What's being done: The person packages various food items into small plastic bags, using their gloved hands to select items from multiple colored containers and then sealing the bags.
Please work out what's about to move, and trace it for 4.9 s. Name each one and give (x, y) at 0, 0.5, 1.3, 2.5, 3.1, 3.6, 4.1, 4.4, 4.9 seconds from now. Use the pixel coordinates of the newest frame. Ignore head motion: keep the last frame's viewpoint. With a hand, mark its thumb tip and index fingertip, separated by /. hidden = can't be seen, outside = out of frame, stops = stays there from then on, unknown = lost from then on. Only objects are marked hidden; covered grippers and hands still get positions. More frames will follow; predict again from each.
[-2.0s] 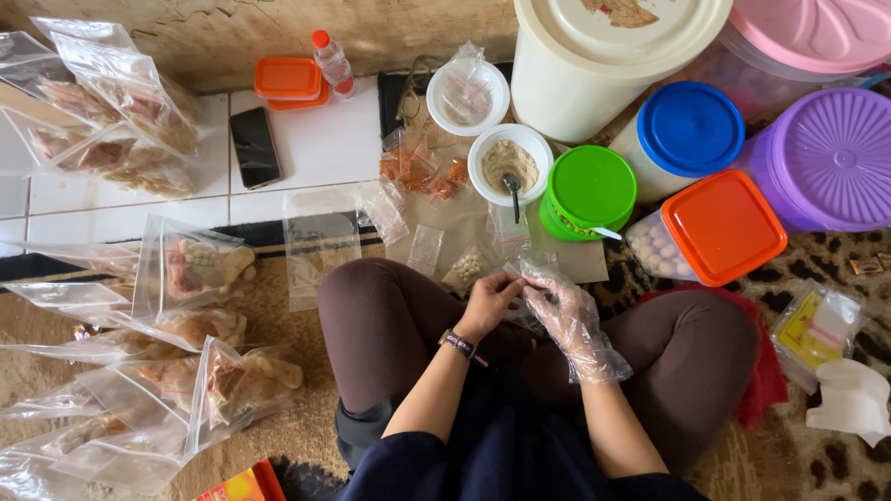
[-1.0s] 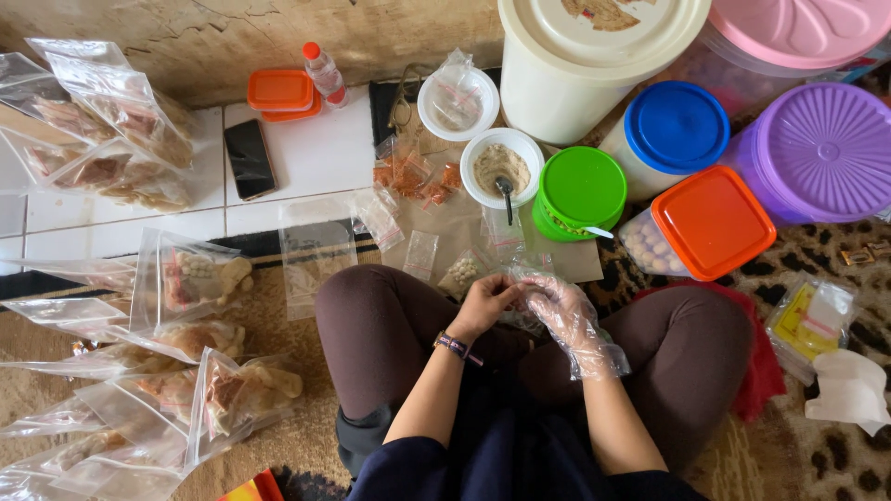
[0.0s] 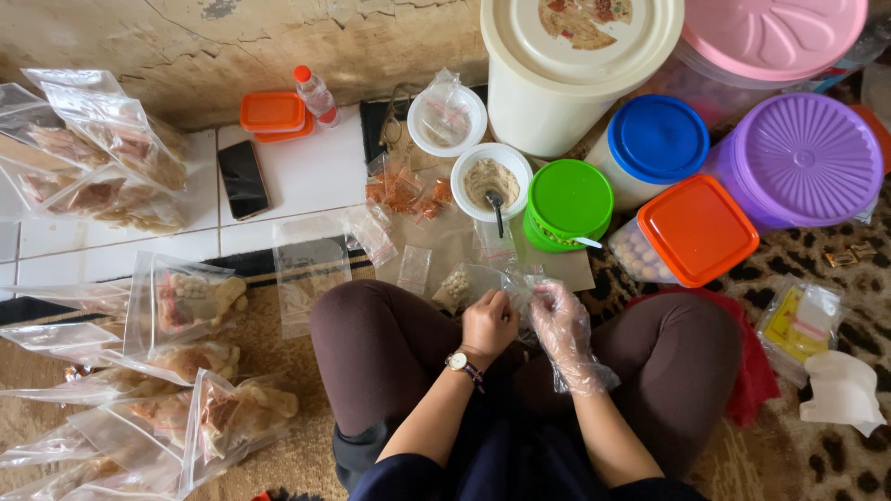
small clear zip bag: (510, 285) (502, 284) (504, 282) (492, 284) (461, 262) (437, 254) (451, 248) (454, 251) (454, 261)
round pink lid: (768, 22) (768, 22) (768, 22) (768, 22) (768, 22) outside outside (609, 2) (605, 12)
left hand: (511, 310)/(503, 317) (514, 306)/(506, 313) (525, 315)/(513, 320) (511, 295)/(496, 278) (477, 277)/(461, 252) (460, 258)/(437, 246) (473, 258)/(453, 245) (475, 261)/(456, 245) (476, 273)/(452, 257)
right hand: (536, 296)/(536, 289) (540, 303)/(529, 290) (508, 290)/(511, 291) (513, 309)/(515, 306) (566, 265)/(571, 254) (729, 81)/(738, 55) (789, 12)/outside (668, 71)/(663, 50) (700, 23)/(715, 4)

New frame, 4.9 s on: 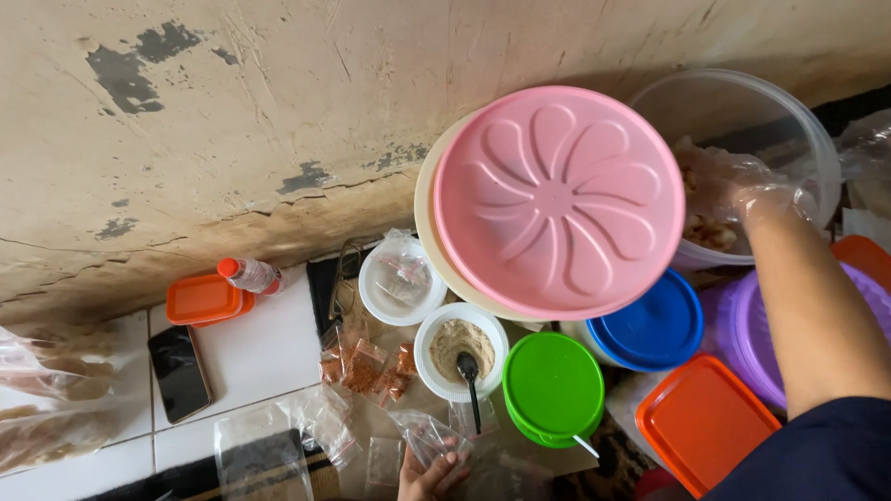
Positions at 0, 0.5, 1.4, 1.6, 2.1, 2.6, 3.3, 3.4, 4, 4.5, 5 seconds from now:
small clear zip bag: (427, 437) (430, 437) (435, 428) (434, 427) (439, 422) (437, 421) (438, 421) (424, 436) (436, 474) (440, 490) (438, 494)
handful of yellow snack pieces: hidden hidden hidden hidden hidden hidden (784, 210) (793, 255) outside outside outside
left hand: (453, 458)/(426, 426) (458, 453)/(426, 423) (459, 453)/(430, 420) (458, 447)/(430, 417) (463, 446)/(436, 414) (460, 444)/(434, 412) (453, 442)/(441, 420) (445, 452)/(434, 433) (442, 469)/(440, 467) (455, 469)/(452, 472) (448, 468)/(465, 467)
right hand: (664, 187)/(676, 155) (680, 137)/(682, 149) (690, 226)/(692, 223) (694, 233)/(695, 227) (681, 240)/(680, 227) (668, 172)/(666, 163) (774, 190)/(778, 174) (803, 236)/(798, 221) (527, 485)/(520, 478) (488, 488)/(493, 481) outside/(482, 489)

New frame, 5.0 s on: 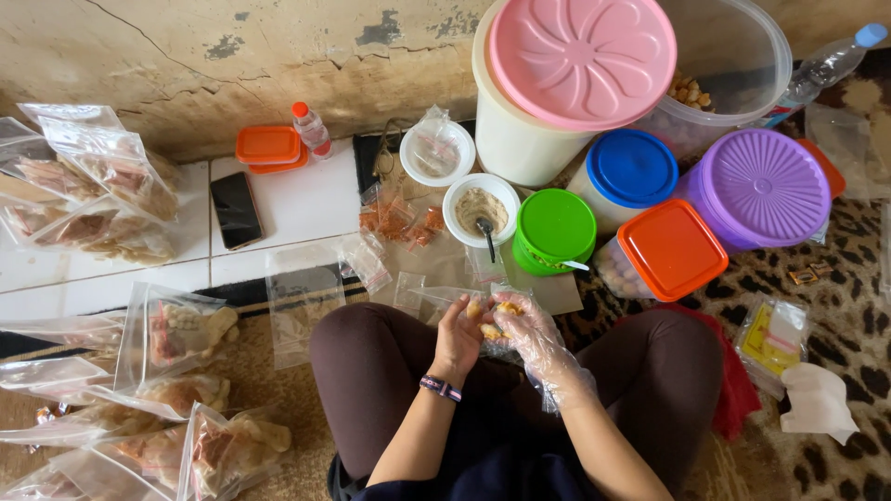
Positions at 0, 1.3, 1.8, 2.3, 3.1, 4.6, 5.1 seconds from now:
round pink lid: (581, 53) (581, 53) (581, 53) (581, 53) (581, 53) (584, 48) (691, 44)
handful of yellow snack pieces: (494, 319) (491, 321) (483, 318) (480, 316) (454, 290) (450, 288) (447, 286)
left hand: (464, 294)/(476, 300) (450, 297)/(474, 308) (452, 297)/(477, 310) (452, 290)/(485, 302) (469, 302)/(469, 292) (454, 304)/(461, 285) (450, 306)/(458, 304)
right hand: (493, 315)/(495, 293) (490, 321)/(493, 303) (476, 315)/(483, 300) (468, 321)/(481, 299) (525, 326)/(521, 291) (646, 92)/(648, 92) (726, 117)/(733, 105)

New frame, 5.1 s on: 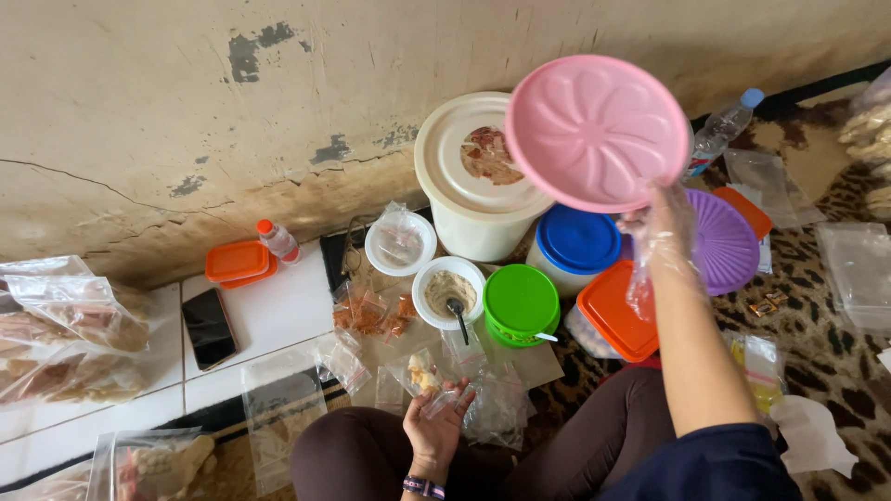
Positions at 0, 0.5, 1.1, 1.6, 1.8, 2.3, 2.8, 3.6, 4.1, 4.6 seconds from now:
small clear zip bag: (426, 379) (425, 383) (426, 382) (432, 385) (429, 385) (456, 388) (471, 400) (489, 409) (492, 400) (492, 402)
round pink lid: (596, 134) (638, 149) (628, 131) (622, 160) stops
handful of yellow snack pieces: (423, 374) (423, 377) (423, 377) (426, 383) (424, 385) (451, 387) (470, 397) (485, 420) (476, 410) (487, 420)
left hand: (429, 395)/(436, 391) (429, 395)/(433, 398) (430, 387)/(433, 394) (414, 380)/(441, 386) (423, 386)/(454, 378) (433, 389)/(449, 363) (462, 394)/(467, 377) (491, 415)/(488, 392) (483, 405)/(474, 384) (485, 407)/(477, 386)
right hand: (640, 189)/(645, 177) (671, 186)/(681, 189) (647, 171)/(685, 174) (483, 422)/(482, 405) (446, 449)/(447, 421) (486, 396)/(488, 398) (500, 423)/(489, 394) (500, 413)/(495, 399) (520, 396)/(535, 358) (498, 406)/(496, 393)

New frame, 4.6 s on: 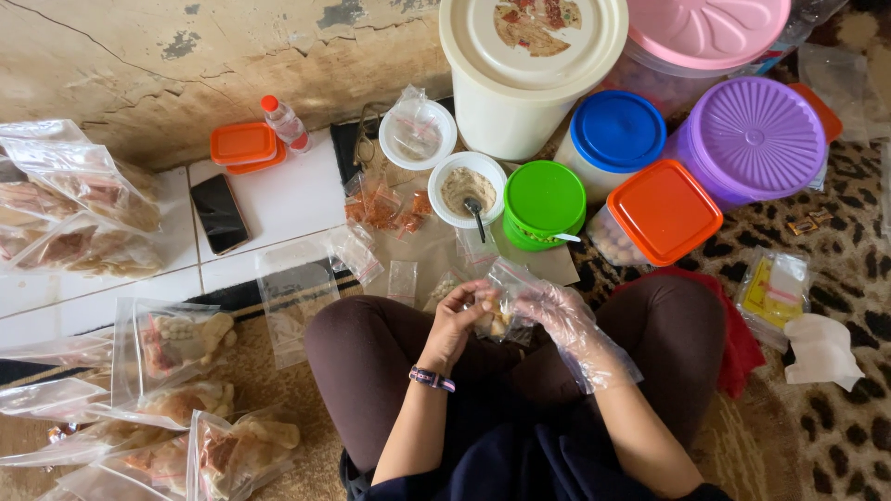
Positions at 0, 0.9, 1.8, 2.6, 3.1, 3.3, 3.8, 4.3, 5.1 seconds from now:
left hand: (496, 305)/(489, 285) (514, 311)/(509, 301) (484, 290)/(490, 290) (488, 292)/(494, 294) (487, 294)/(493, 295) (494, 296)/(494, 295) (495, 300)/(495, 300) (495, 300)/(497, 302) (488, 283)/(489, 282)
right hand: (510, 304)/(508, 292) (519, 315)/(520, 297) (527, 302)/(525, 293) (520, 297)/(522, 291) (517, 304)/(516, 298) (506, 302)/(510, 299) (498, 304)/(502, 297) (503, 303)/(507, 301) (501, 294)/(502, 290)

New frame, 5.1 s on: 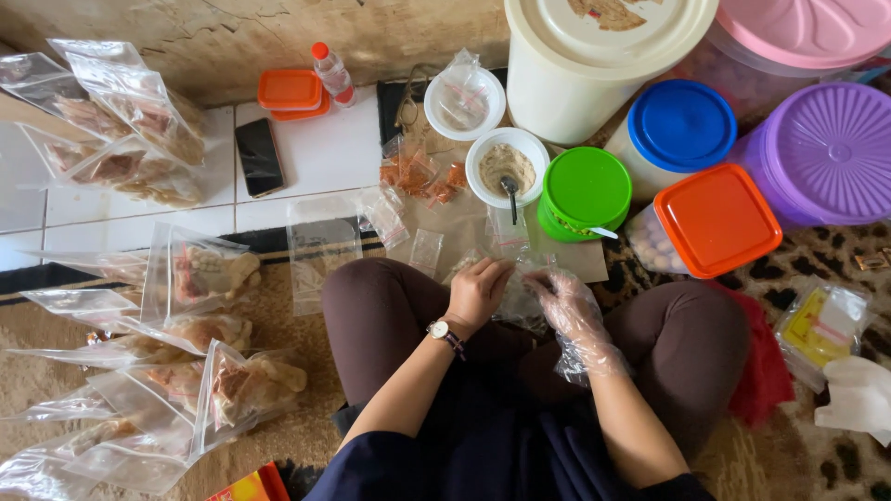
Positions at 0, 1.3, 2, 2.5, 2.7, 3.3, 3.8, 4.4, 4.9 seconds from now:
small clear zip bag: (515, 289) (519, 297) (483, 279) (460, 264) (468, 277) stops
large empty clear zip bag: (324, 253) (324, 253) (324, 253) (324, 253) (324, 253) (324, 253) (324, 253) (320, 242) (282, 221)
left hand: (511, 267)/(513, 266) (517, 284)/(520, 287) (492, 266)/(492, 267) (450, 227)/(456, 234) (466, 233)/(451, 215) (353, 206)/(335, 174) (335, 282)/(296, 247) (344, 270)/(291, 243) (264, 240)/(277, 219)
right hand: (522, 281)/(525, 277) (530, 280)/(529, 276) (547, 268)/(555, 265) (538, 280)/(545, 268) (537, 283)/(543, 268) (525, 291)/(533, 262) (511, 283)/(522, 260) (520, 288)/(529, 270) (513, 294)/(522, 268)

